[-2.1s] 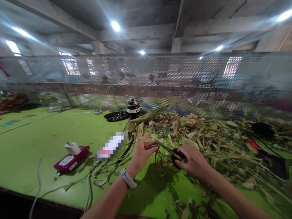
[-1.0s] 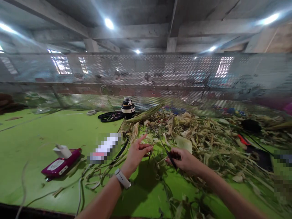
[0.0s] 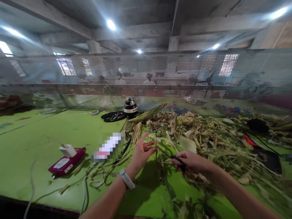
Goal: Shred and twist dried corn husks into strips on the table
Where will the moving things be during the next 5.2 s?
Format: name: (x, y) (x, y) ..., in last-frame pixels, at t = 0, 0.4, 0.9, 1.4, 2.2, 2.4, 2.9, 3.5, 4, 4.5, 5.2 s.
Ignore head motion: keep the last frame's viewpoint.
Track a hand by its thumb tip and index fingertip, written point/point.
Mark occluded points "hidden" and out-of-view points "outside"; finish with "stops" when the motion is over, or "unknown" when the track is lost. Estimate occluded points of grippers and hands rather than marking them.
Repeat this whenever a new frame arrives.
black-handled scissors: (173, 158) (171, 157) (171, 158) (175, 150) (191, 150) (196, 151) stops
twisted corn husk strip: (156, 149) (157, 150) (158, 150) (156, 146) (154, 140) (159, 141) (163, 137) (169, 148) (166, 148) (166, 148) (169, 149)
left hand: (157, 148)/(146, 133) (158, 148)/(143, 133) (159, 149)/(145, 134) (155, 147)/(153, 138) (150, 137)/(155, 133) (155, 139)/(161, 142) (162, 132)/(162, 128) (169, 144)/(167, 145) (166, 142)/(166, 143) (166, 143)/(166, 144) (168, 148)/(168, 150)
right hand: (170, 161)/(179, 169) (167, 161)/(175, 167) (166, 162)/(175, 166) (172, 153)/(175, 154) (196, 153)/(197, 152) (190, 141)/(188, 140) (178, 146)/(175, 148) (173, 150)/(171, 154) (166, 158)/(170, 156) (167, 154)/(170, 155) (175, 154)/(172, 156)

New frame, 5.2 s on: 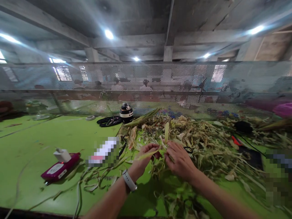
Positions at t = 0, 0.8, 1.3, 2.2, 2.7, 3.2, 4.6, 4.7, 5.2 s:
left hand: (160, 148)/(160, 151) (162, 151)/(163, 150) (162, 149)/(164, 149) (163, 153)/(160, 146) (167, 156)/(166, 157) (158, 144)/(160, 151) (160, 147)/(161, 149) (162, 148)/(162, 150) (166, 155)/(166, 153)
right hand: (167, 154)/(165, 156) (167, 149)/(165, 152) (165, 150)/(164, 147) (168, 149)/(165, 146) (168, 149)/(164, 144) (171, 147)/(167, 141) (163, 158)/(158, 156) (165, 154)/(161, 153) (169, 147)/(167, 148)

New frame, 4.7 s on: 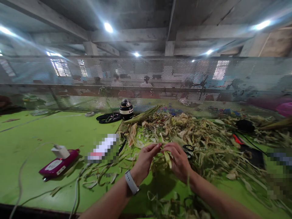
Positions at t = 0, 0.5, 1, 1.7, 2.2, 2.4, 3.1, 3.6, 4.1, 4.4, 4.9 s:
twisted corn husk strip: (163, 150) (167, 150) (168, 151) (166, 150) (166, 155) (165, 154) (162, 153) (165, 154) (167, 152) (166, 152) (165, 150)
left hand: (163, 146)/(163, 148) (167, 153)/(167, 151) (169, 155)/(167, 153) (168, 151)/(169, 151) (167, 158)/(166, 158) (165, 154)/(165, 153) (162, 151)/(161, 151) (164, 154)/(164, 155) (169, 158)/(171, 158) (168, 156)/(169, 160) (169, 152)/(171, 154)
right hand: (166, 153)/(162, 152) (171, 145)/(168, 146) (170, 145)/(168, 149) (168, 145)/(169, 149) (168, 146)/(168, 149) (168, 143)/(170, 147) (166, 159)/(161, 150) (167, 153)/(165, 154) (169, 151)/(167, 152) (168, 149)/(169, 153) (166, 145)/(165, 150)

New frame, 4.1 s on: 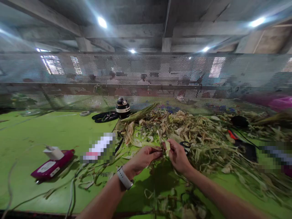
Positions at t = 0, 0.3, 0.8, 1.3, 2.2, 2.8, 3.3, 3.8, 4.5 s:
twisted corn husk strip: (164, 149) (163, 150) (162, 147) (157, 146) (156, 149) (156, 146) (162, 146) stops
left hand: (166, 155)/(168, 155) (165, 153)/(166, 157) (165, 149)/(167, 151) (159, 145)/(160, 148) (158, 147)/(156, 146) (157, 143)/(156, 141) (161, 150)/(161, 148) (162, 151)/(160, 148) (160, 148)/(161, 148)
right hand: (166, 148)/(164, 150) (165, 146)/(166, 150) (162, 142)/(162, 148) (160, 149)/(159, 152) (160, 157)/(159, 158) (162, 155)/(158, 153) (165, 143)/(164, 145) stops

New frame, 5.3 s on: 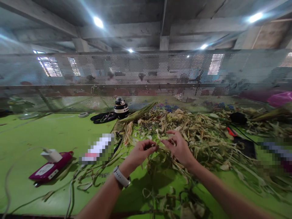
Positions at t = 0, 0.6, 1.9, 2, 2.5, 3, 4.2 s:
twisted corn husk strip: (158, 145) (155, 144) (160, 152) (160, 151) (159, 152) (158, 149) (159, 146)
left hand: (159, 149)/(158, 147) (153, 144)/(152, 142) (162, 158)/(162, 152) (161, 155)/(162, 150) (158, 155)/(158, 151) (156, 147)/(157, 147) (156, 146)/(156, 144)
right hand: (163, 140)/(166, 134) (178, 146)/(165, 131) (164, 156)/(165, 161) (164, 155)/(166, 159) (163, 155)/(165, 160) (162, 150)/(163, 155) (162, 147)/(161, 146)

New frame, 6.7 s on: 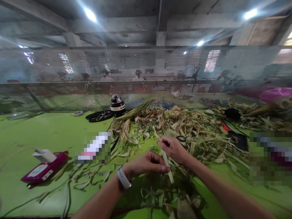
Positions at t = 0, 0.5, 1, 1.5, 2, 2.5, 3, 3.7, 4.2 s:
twisted corn husk strip: (166, 160) (162, 153) (163, 150) (159, 147) (157, 140) (153, 142) (153, 142) (153, 147) (155, 142)
left hand: (167, 169)/(167, 172) (165, 152)/(160, 162) (167, 156)/(164, 163) (160, 144)/(161, 154) (154, 139)/(155, 140) (153, 135)/(153, 142) (150, 134)/(155, 137) (153, 137)/(153, 138) (156, 139)/(155, 140)
right hand: (159, 142)/(164, 148) (156, 144)/(161, 148) (161, 133)/(160, 140) (160, 139)/(163, 145) (162, 139)/(162, 143) (158, 146)/(162, 152) (155, 150)/(159, 154) (152, 156)/(158, 162) (160, 145)/(160, 147)

